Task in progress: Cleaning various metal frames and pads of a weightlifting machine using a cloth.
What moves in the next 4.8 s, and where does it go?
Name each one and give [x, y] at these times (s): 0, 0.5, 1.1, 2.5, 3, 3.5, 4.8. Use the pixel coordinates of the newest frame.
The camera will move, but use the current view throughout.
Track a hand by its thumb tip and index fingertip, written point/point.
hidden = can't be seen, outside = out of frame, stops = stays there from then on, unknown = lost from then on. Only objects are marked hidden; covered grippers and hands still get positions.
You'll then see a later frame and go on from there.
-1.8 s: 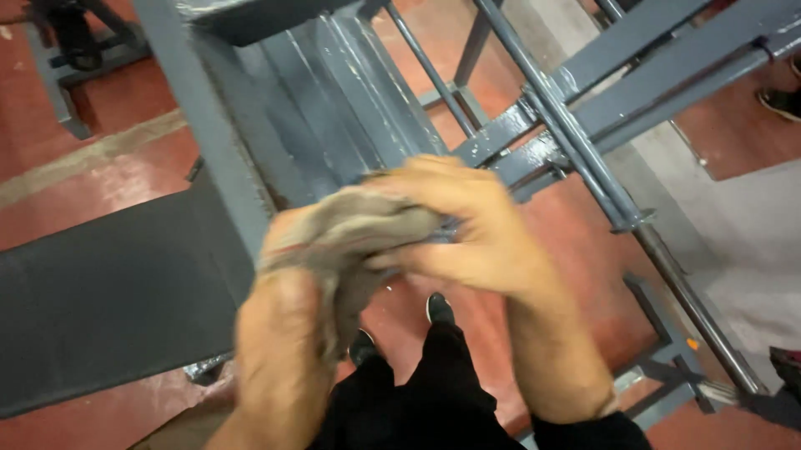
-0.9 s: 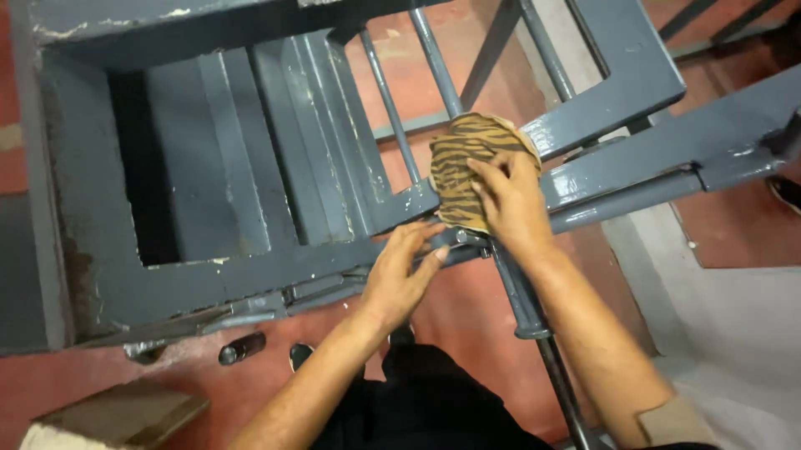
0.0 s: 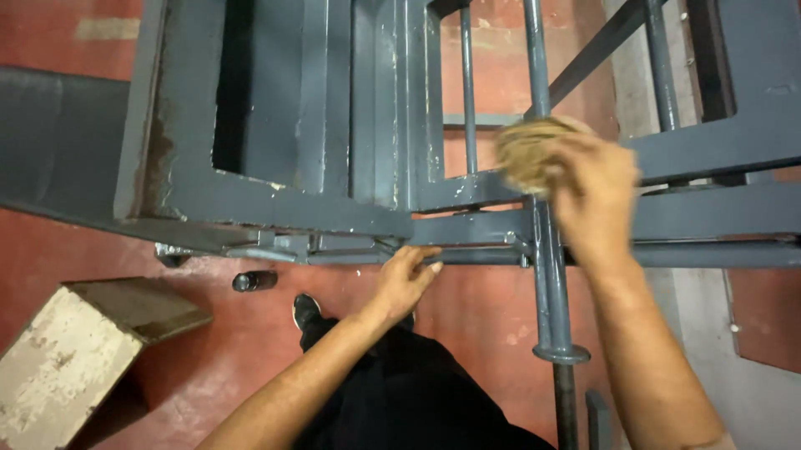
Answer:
tiger-striped cleaning cloth: [538, 153] [476, 222] [436, 180] [346, 213] [341, 196] [333, 203] [332, 187]
left hand: [439, 267]/[438, 250] [463, 274]/[457, 246] [351, 304]/[351, 290] [213, 345]/[222, 356] unknown
right hand: [553, 171]/[552, 154] [486, 205]/[472, 200] [398, 192]/[393, 179] [336, 217]/[334, 197] [324, 217]/[328, 188] [319, 214]/[317, 190] [326, 204]/[317, 180]

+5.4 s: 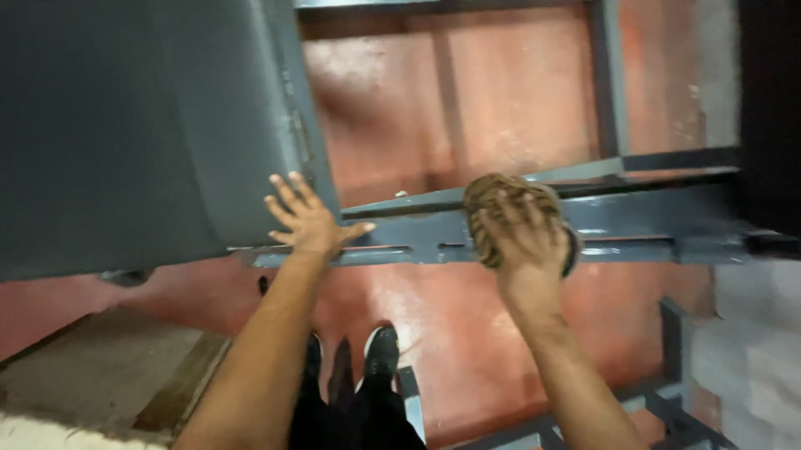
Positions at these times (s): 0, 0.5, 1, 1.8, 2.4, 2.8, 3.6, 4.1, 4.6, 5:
tiger-striped cleaning cloth: [516, 221] [401, 215] [392, 215] [370, 248] [317, 161] [310, 151] [325, 202] [363, 247] [371, 242] [365, 235]
left hand: [373, 230]/[288, 176] [375, 232]/[299, 174] [357, 231]/[310, 171] [321, 203]/[298, 189] [310, 216]/[291, 196] [308, 216]/[291, 195] [306, 212]/[289, 188] [312, 210]/[294, 189] [310, 196]/[288, 178] [309, 193]/[287, 174]
right hand: [507, 244]/[485, 210] [381, 225]/[375, 200] [378, 221]/[365, 200] [381, 266]/[364, 252] [333, 187]/[322, 150] [332, 180]/[309, 144] [357, 221]/[332, 203] [359, 271]/[354, 249] [384, 260]/[361, 244] [378, 263]/[354, 248]

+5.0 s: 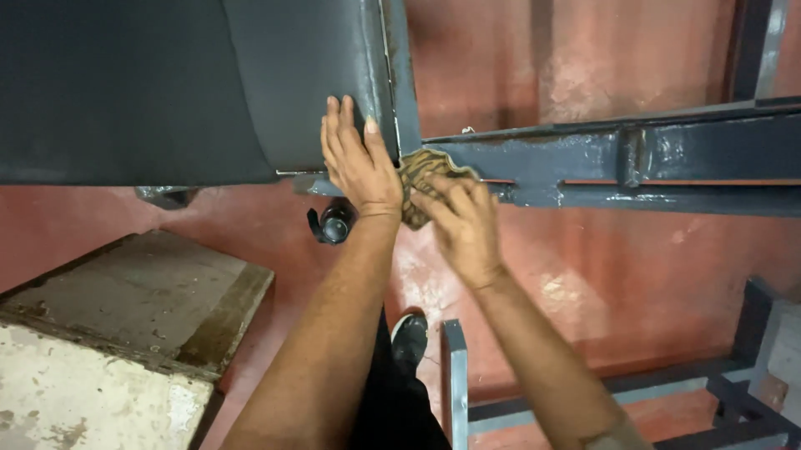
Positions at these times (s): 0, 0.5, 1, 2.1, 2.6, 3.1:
tiger-striped cleaning cloth: [433, 183] [454, 189] [541, 183] [713, 168] [765, 117] outside
left hand: [371, 126]/[347, 100] [371, 123]/[346, 96] [379, 119]/[352, 96] [742, 111]/[717, 60] [677, 133]/[681, 86] [696, 128]/[708, 80]
right hand: [444, 218]/[420, 197] [471, 223]/[447, 194] [541, 208]/[528, 186] [648, 190]/[665, 164] [765, 181]/[775, 128] outside

